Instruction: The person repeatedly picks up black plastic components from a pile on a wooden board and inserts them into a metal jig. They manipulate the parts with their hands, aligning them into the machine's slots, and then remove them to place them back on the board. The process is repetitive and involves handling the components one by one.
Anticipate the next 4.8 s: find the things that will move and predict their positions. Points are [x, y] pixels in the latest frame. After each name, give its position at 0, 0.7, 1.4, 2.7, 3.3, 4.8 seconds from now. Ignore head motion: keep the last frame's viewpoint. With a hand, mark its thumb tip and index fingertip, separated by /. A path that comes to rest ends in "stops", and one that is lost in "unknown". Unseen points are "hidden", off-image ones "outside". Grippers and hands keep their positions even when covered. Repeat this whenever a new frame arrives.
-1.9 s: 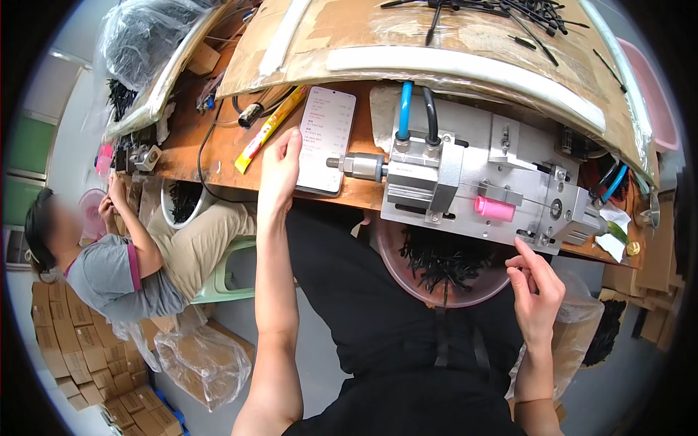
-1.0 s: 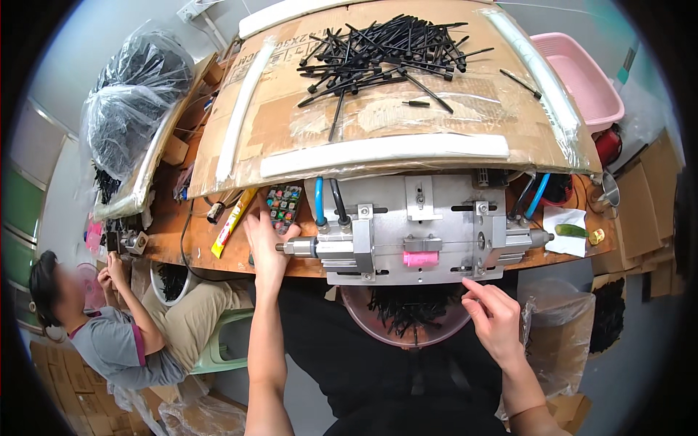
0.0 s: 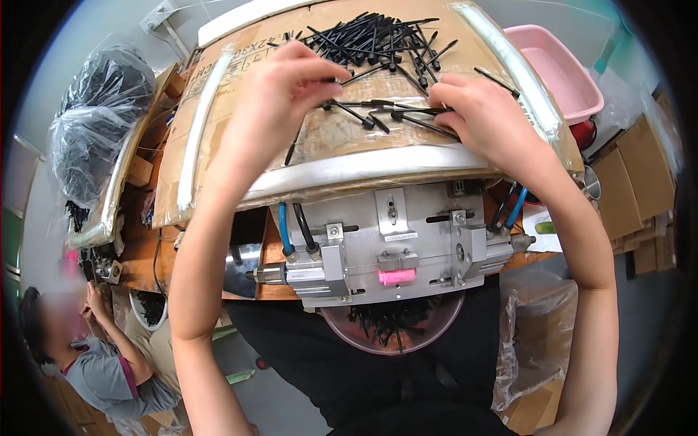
black plastic wand: [358, 76] [284, 135] [401, 257] hidden hidden hidden
black plastic wand: hidden [430, 69] [564, 141] hidden hidden hidden
black plastic wand: [349, 111] [349, 111] [349, 111] [327, 142] [399, 260] hidden
black plastic wand: hidden [401, 106] [401, 106] [387, 104] [520, 129] hidden
black plastic wand: hidden [406, 128] [406, 128] [406, 128] [406, 128] [362, 130]
left hand: [334, 88]/[345, 74] [292, 205]/[298, 186] [391, 309]/[401, 267] [334, 155]/[335, 140] [392, 316]/[403, 274] [313, 157]/[331, 134]
right hand: [442, 116]/[441, 103] [448, 84]/[450, 73] [567, 201]/[562, 160] [424, 108]/[438, 110] [547, 176]/[536, 147] [444, 83]/[439, 86]

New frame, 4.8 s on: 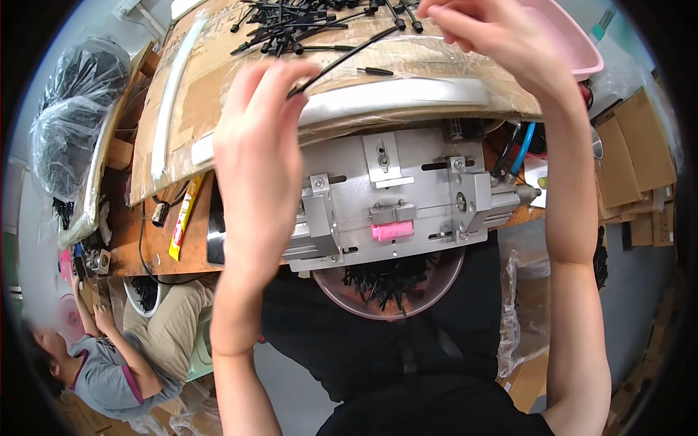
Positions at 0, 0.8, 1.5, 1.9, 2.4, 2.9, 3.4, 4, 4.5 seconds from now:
black plastic wand: [344, 59] [392, 212] hidden hidden hidden hidden hidden hidden hidden
black plastic wand: hidden [528, 130] [391, 220] hidden hidden hidden hidden hidden hidden
black plastic wand: [325, 48] [325, 48] [325, 48] [328, 46] [368, 29] [322, 80] [371, 202] [386, 212] hidden
black plastic wand: hidden hidden hidden [397, 20] outside [504, 6] [536, 41] [493, 160] [397, 222]
black plastic wand: hidden hidden hidden hidden hidden hidden [266, 97] [266, 97] [291, 68]
left hand: [289, 97]/[308, 69] [389, 269]/[395, 223] [377, 290]/[374, 236] [309, 41]/[317, 31] [351, 38]/[348, 29] [298, 109]/[305, 93] [359, 273]/[370, 223] [383, 274]/[388, 225] [280, 74]/[297, 55]
right hand: [435, 17]/[430, 22] [518, 207]/[532, 166] [395, 277]/[391, 231] [405, 22]/[393, 13] outside [527, 25]/[511, 12] [569, 62]/[553, 38] [469, 238]/[483, 195] [403, 272]/[397, 229]

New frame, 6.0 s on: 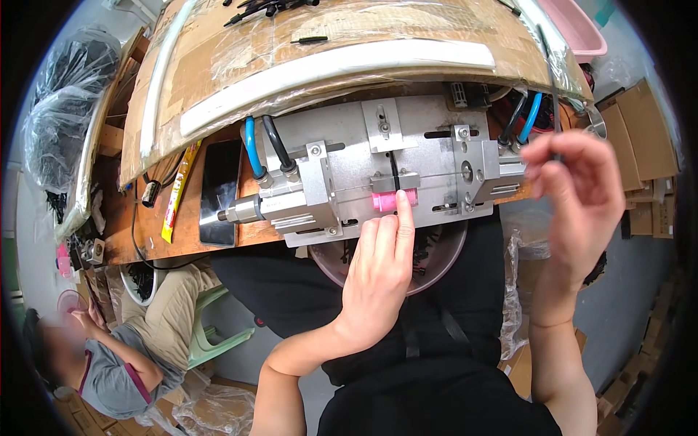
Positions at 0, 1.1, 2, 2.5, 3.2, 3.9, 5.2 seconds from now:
black plastic wand: hidden hidden [343, 91] [393, 178] hidden hidden hidden
black plastic wand: hidden hidden hidden [573, 30] [395, 191] hidden hidden
black plastic wand: hidden hidden [231, 44] [231, 44] [229, 48] [399, 180] hidden
black plastic wand: hidden hidden outside outside outside [430, 3] [399, 233]
black plastic wand: hidden hidden [223, 40] [223, 40] [223, 40] [223, 40] [170, 80]
left hand: [389, 250]/[400, 191] outside [331, 193]/[352, 140] [390, 243]/[397, 192] [203, 76]/[209, 61] [402, 245]/[400, 196] [160, 123]/[165, 108]
right hand: [542, 162]/[551, 125] outside unknown

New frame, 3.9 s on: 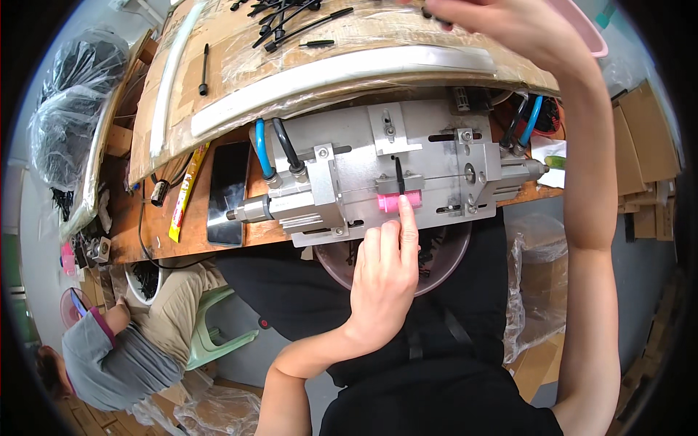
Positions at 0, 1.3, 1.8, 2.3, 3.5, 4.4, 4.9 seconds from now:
black plastic wand: [428, 11] [401, 234] hidden hidden hidden hidden hidden
black plastic wand: [205, 69] [176, 85] [215, 81] [204, 62] hidden hidden hidden
black plastic wand: hidden hidden hidden outside [394, 199] hidden hidden
left hand: [404, 247]/[401, 199] [167, 128]/[173, 113] [208, 132]/[208, 115] [219, 120]/[207, 66] [367, 268]/[355, 216] [429, 273]/[430, 263] [443, 264]/[446, 255]
right hand: [438, 10]/[423, 2] outside outside outside [401, 250]/[400, 208] [498, 258]/[509, 235] [504, 258]/[504, 248]

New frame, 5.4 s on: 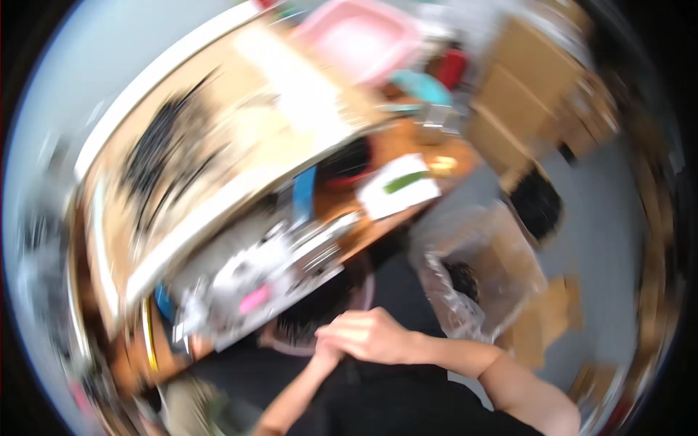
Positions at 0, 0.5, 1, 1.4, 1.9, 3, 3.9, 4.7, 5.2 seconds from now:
black plastic wand: hidden hidden hidden hidden hidden [146, 236] [208, 304] [257, 293] hidden
black plastic wand: hidden hidden hidden hidden hidden hidden hidden [270, 275] [265, 297]
left hand: [342, 335]/[339, 324] [351, 355]/[350, 341] [170, 207]/[169, 203] [167, 200]/[162, 196] [171, 229]/[161, 216] [155, 266]/[144, 237] [246, 341]/[209, 313] [285, 334]/[259, 305] [266, 355]/[234, 329]
right hand: [332, 342]/[324, 332] [283, 316]/[273, 311] [238, 142]/[232, 138] [249, 136]/[235, 132] [231, 141]/[215, 139] [178, 136]/[183, 131] [146, 214]/[139, 212] [287, 310]/[264, 285] [295, 330]/[262, 306]

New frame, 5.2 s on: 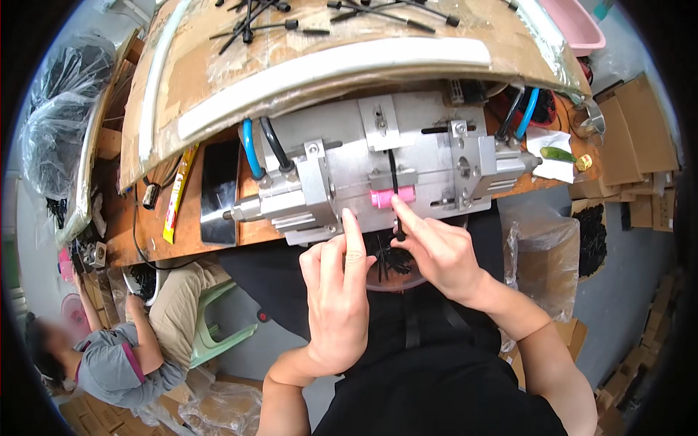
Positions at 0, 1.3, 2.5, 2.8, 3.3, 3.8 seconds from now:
black plastic wand: hidden [417, 186] [390, 178] [389, 212] hidden hidden
black plastic wand: hidden hidden [454, 158] [395, 190] [395, 219] hidden
black plastic wand: [253, 28] [253, 28] [253, 28] [253, 28] [276, 22] outside
black plastic wand: hidden hidden [383, 18] [383, 18] [377, 15] outside
left hand: [364, 263]/[357, 211] [406, 267]/[382, 206] [395, 243]/[399, 189] [355, 261]/[350, 207] [277, 22]/[281, 6] outside
right hand: [403, 243]/[394, 197] [421, 130]/[404, 124] [443, 231]/[446, 198] [402, 245]/[398, 201] [446, 33]/[438, 19] outside

